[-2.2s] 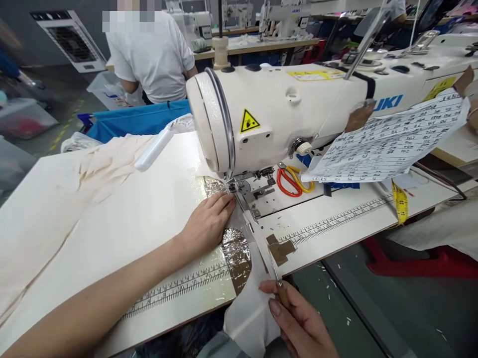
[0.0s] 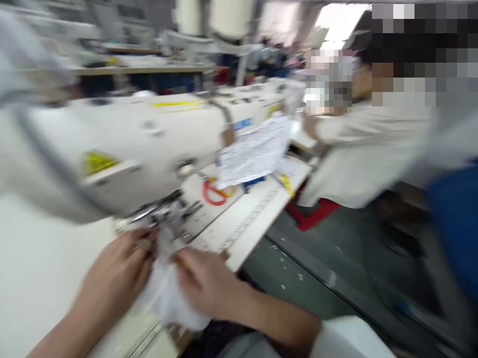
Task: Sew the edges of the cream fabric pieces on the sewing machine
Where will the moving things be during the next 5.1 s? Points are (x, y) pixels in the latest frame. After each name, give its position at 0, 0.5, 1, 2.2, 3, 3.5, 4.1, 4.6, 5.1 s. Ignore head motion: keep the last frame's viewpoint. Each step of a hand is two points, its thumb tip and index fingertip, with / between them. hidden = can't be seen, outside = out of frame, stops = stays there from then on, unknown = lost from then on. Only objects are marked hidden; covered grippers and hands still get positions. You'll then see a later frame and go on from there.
cream fabric piece: (166, 286) (167, 286) (168, 285) (162, 267) (164, 266) (164, 266) (164, 267) (163, 266) (183, 296)
wooden-handled awl: hidden hidden (150, 299) (182, 245) hidden hidden hidden hidden (209, 294)

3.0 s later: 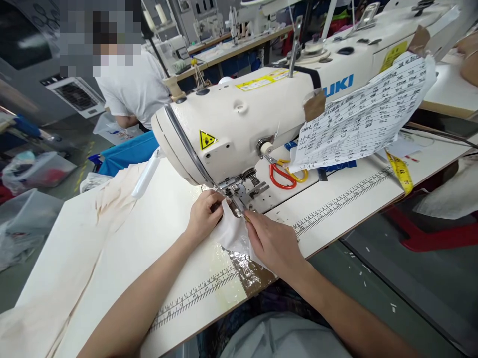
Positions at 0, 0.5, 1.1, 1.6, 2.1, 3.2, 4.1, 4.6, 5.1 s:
cream fabric piece: (234, 232) (234, 232) (234, 233) (233, 232) (250, 261) (253, 253) (243, 239) (236, 238) (241, 229)
wooden-handled awl: hidden hidden hidden hidden (273, 269) (265, 244) (251, 236) (252, 240) (275, 241)
left hand: (224, 201)/(225, 204) (225, 200)/(226, 203) (221, 203)/(223, 203) (222, 203)/(228, 205) (228, 219)/(236, 210) (235, 226)/(237, 206) (233, 225)/(234, 207) (225, 216)/(230, 205) (238, 228)/(238, 210)
right hand: (249, 222)/(244, 213) (249, 221)/(244, 216) (250, 223)/(245, 214) (251, 222)/(245, 211) (282, 270)/(270, 267) (274, 248)/(265, 242) (259, 238)/(250, 233) (254, 242)/(247, 241) (274, 248)/(268, 244)

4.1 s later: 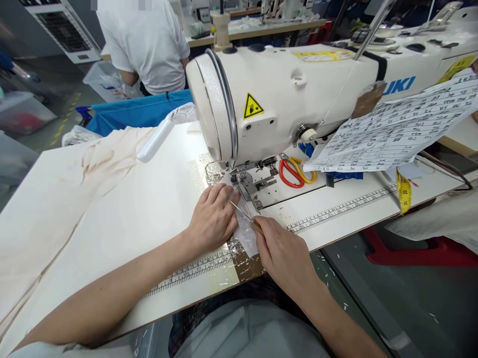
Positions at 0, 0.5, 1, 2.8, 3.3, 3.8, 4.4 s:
cream fabric piece: (244, 227) (237, 224) (243, 217) hidden hidden hidden (216, 178)
wooden-handled awl: (254, 225) (256, 229) (278, 234) hidden hidden hidden hidden
left hand: (236, 211)/(239, 194) (229, 201)/(235, 190) (241, 215)/(242, 198) unknown
right hand: (262, 229)/(253, 222) (258, 231)/(249, 229) (277, 240)/(270, 236) unknown

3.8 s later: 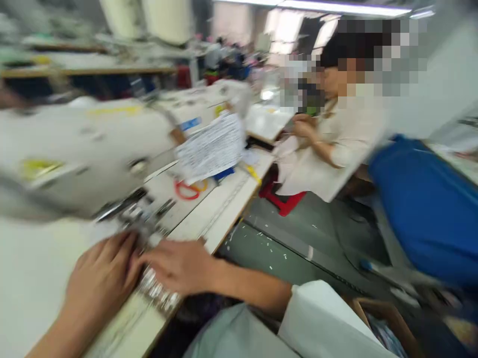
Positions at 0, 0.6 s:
left hand: (146, 247)/(149, 231) (141, 249)/(140, 233)
right hand: (151, 270)/(144, 262) (149, 259)/(144, 252)

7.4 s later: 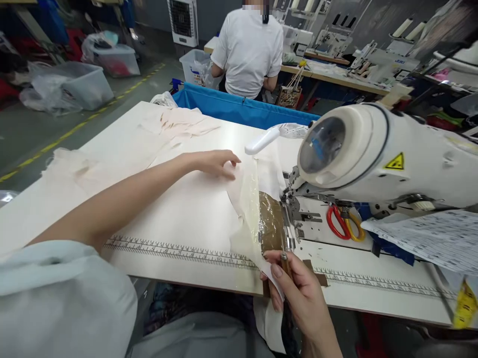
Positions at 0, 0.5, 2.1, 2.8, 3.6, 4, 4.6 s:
cream fabric piece: (248, 221) (262, 250) (292, 285) (311, 279) (305, 265) (303, 260) (301, 255)
wooden-handled awl: (285, 264) (336, 348) hidden outside outside outside (344, 347)
left hand: (231, 172)/(235, 164) (226, 207)/(235, 202) (287, 247)/(285, 212) unknown
right hand: (273, 265)/(263, 259) (320, 340)/(301, 323) unknown

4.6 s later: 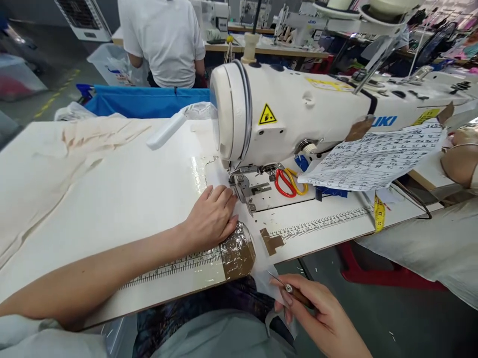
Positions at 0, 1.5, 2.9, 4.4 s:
cream fabric piece: (250, 229) (239, 235) (240, 236) (236, 219)
wooden-handled awl: (293, 291) (266, 272) (261, 249) hidden
left hand: (238, 215)/(236, 200) (233, 213)/(237, 198) (227, 188)/(228, 190) (231, 187)/(227, 188)
right hand: (286, 295)/(270, 282) (257, 271)/(248, 268) (258, 250)/(245, 240) (247, 211)/(244, 203)

